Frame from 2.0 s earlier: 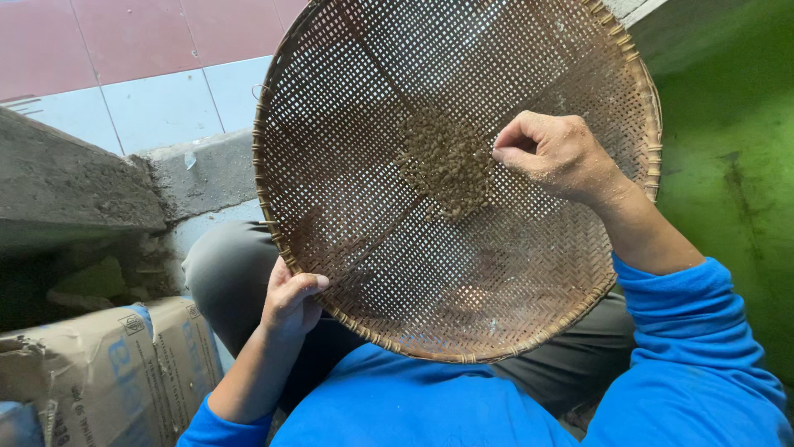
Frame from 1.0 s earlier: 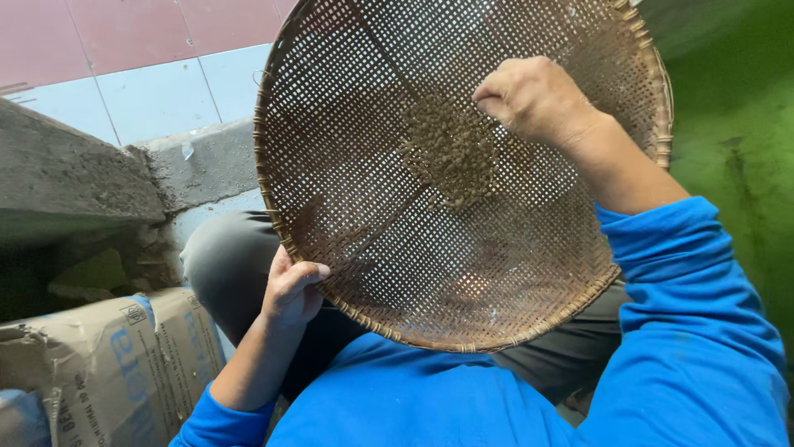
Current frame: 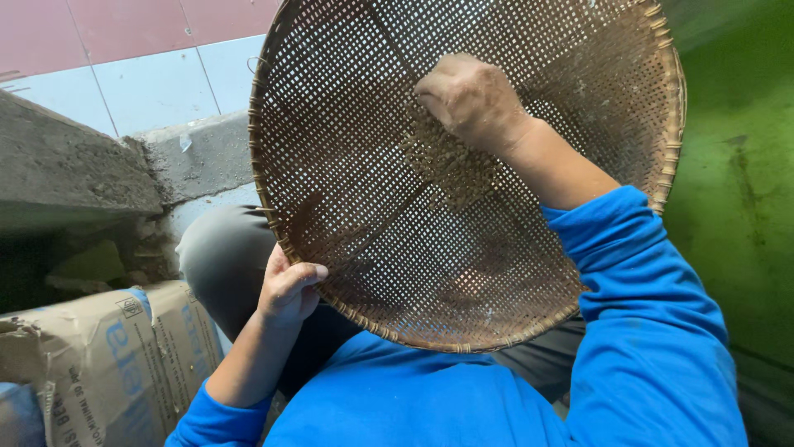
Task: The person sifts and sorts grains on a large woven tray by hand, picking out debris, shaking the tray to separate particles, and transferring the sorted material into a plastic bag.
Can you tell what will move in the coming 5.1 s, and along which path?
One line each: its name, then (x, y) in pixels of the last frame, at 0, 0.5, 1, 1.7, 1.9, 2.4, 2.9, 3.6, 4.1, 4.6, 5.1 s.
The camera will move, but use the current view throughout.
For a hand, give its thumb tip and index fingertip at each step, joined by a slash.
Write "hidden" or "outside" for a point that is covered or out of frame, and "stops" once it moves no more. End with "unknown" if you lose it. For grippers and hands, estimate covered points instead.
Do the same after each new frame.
large round woven bamboo tray: (464, 143) (464, 145) (449, 133) (457, 147) (454, 140) (459, 145) (462, 150) (459, 154) (442, 156) (477, 155) (477, 155)
left hand: (320, 270)/(321, 228) (322, 271)/(322, 228) (317, 270)/(315, 221) (315, 269)/(316, 222) (310, 269)/(313, 223) (309, 266)/(313, 225) (319, 269)/(320, 224) (299, 185)/(251, 153) unknown
right hand: (421, 96)/(424, 96) (426, 71)/(433, 75) (478, 61)/(481, 62) (485, 118)/(489, 119) (523, 127)/(525, 122) (510, 123)/(518, 124) (670, 72)/(687, 74) (631, 108)/(643, 123) (606, 103)/(616, 117) (483, 129)/(489, 120) (480, 144)/(486, 140)

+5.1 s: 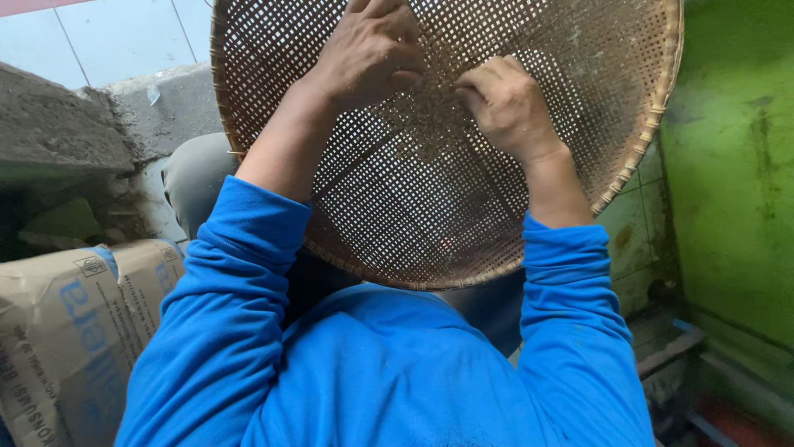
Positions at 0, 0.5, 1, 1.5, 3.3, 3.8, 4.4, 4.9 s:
left hand: (416, 83)/(413, 73) (433, 55)/(431, 56) (415, 65)/(403, 68) (418, 82)/(407, 83) (441, 43)/(445, 37) unknown
right hand: (457, 89)/(464, 84) (491, 69)/(485, 55) (498, 70)/(501, 64) (473, 128)/(478, 118) (517, 86)/(520, 70) (475, 140)/(477, 128) (475, 130)/(479, 125) (484, 101)/(483, 98)

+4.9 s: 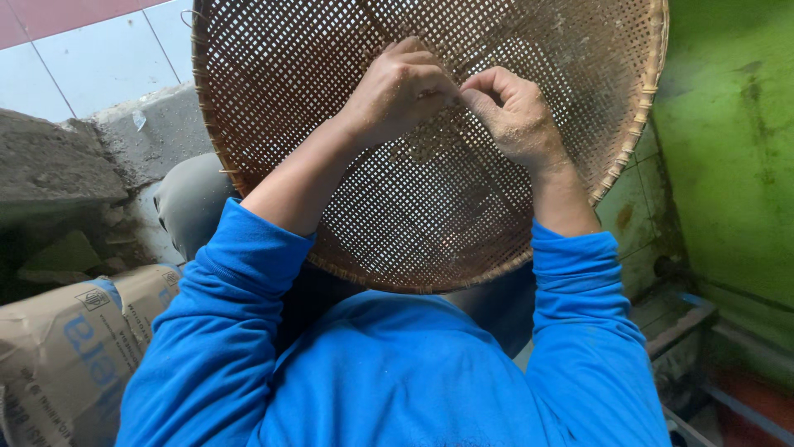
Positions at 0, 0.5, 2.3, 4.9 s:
left hand: (452, 101)/(451, 95) (455, 98)/(455, 89) outside unknown
right hand: (464, 95)/(464, 91) (457, 92)/(456, 90) (479, 66)/(489, 71) (373, 119)/(371, 118)

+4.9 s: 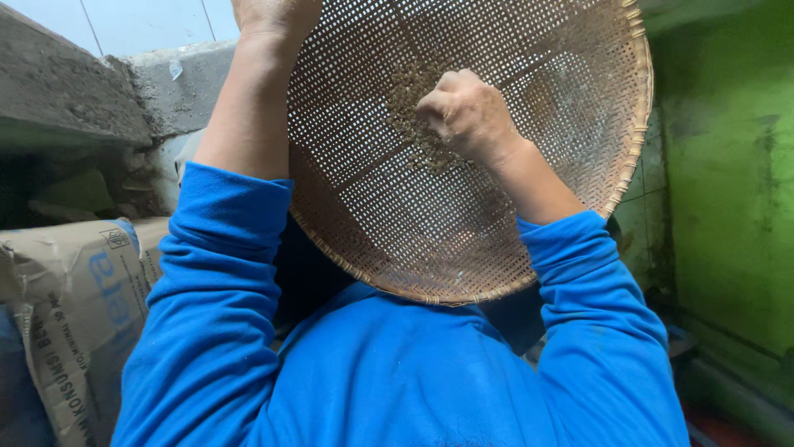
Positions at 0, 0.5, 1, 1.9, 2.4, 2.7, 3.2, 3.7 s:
right hand: (426, 114)/(425, 113) (427, 98)/(432, 94) (482, 95)/(488, 91) (499, 84)/(488, 71) (499, 85)/(501, 80) (502, 81)/(509, 82) (488, 107)/(486, 101) (448, 127)/(452, 101)

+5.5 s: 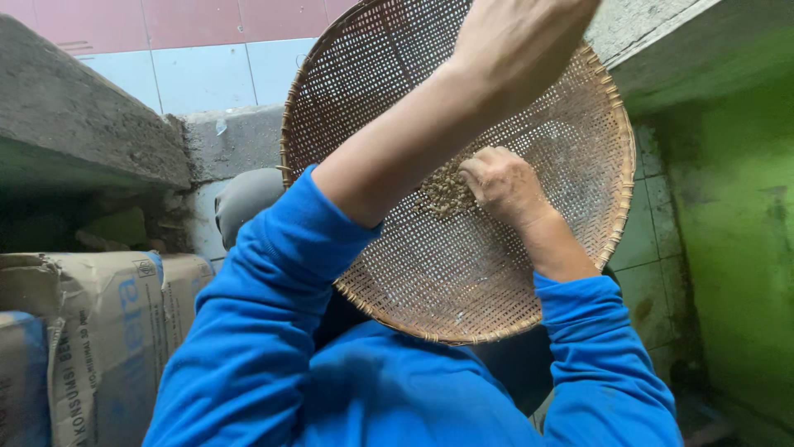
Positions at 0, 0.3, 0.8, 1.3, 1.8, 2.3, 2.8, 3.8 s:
left hand: (554, 8)/outside (434, 116)/(437, 111) (430, 148)/(432, 130) (432, 135)/(435, 126) (427, 131)/(431, 126) (428, 129)/(433, 127) (428, 131)/(428, 129) (433, 119)/(433, 123)
right hand: (464, 174)/(466, 170) (453, 185)/(458, 162) (459, 177)/(457, 163) (475, 177)/(464, 166) (475, 179)/(467, 167) (486, 159)/(478, 153) (482, 150)/(491, 151) (492, 146)/(495, 142)

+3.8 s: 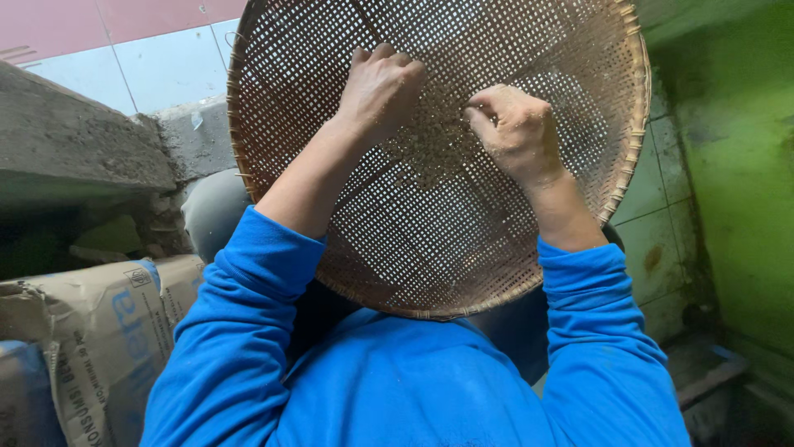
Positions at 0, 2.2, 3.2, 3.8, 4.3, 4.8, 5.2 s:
large round woven bamboo tray: (437, 122) (484, 162) (445, 64) (451, 53) (455, 64) stops
left hand: (408, 83)/(409, 87) (282, 152)/(299, 150) (280, 148)/(296, 100) (278, 156)/(292, 146) (287, 169)/(304, 144) (289, 168)/(306, 145) (269, 160)/(288, 144)

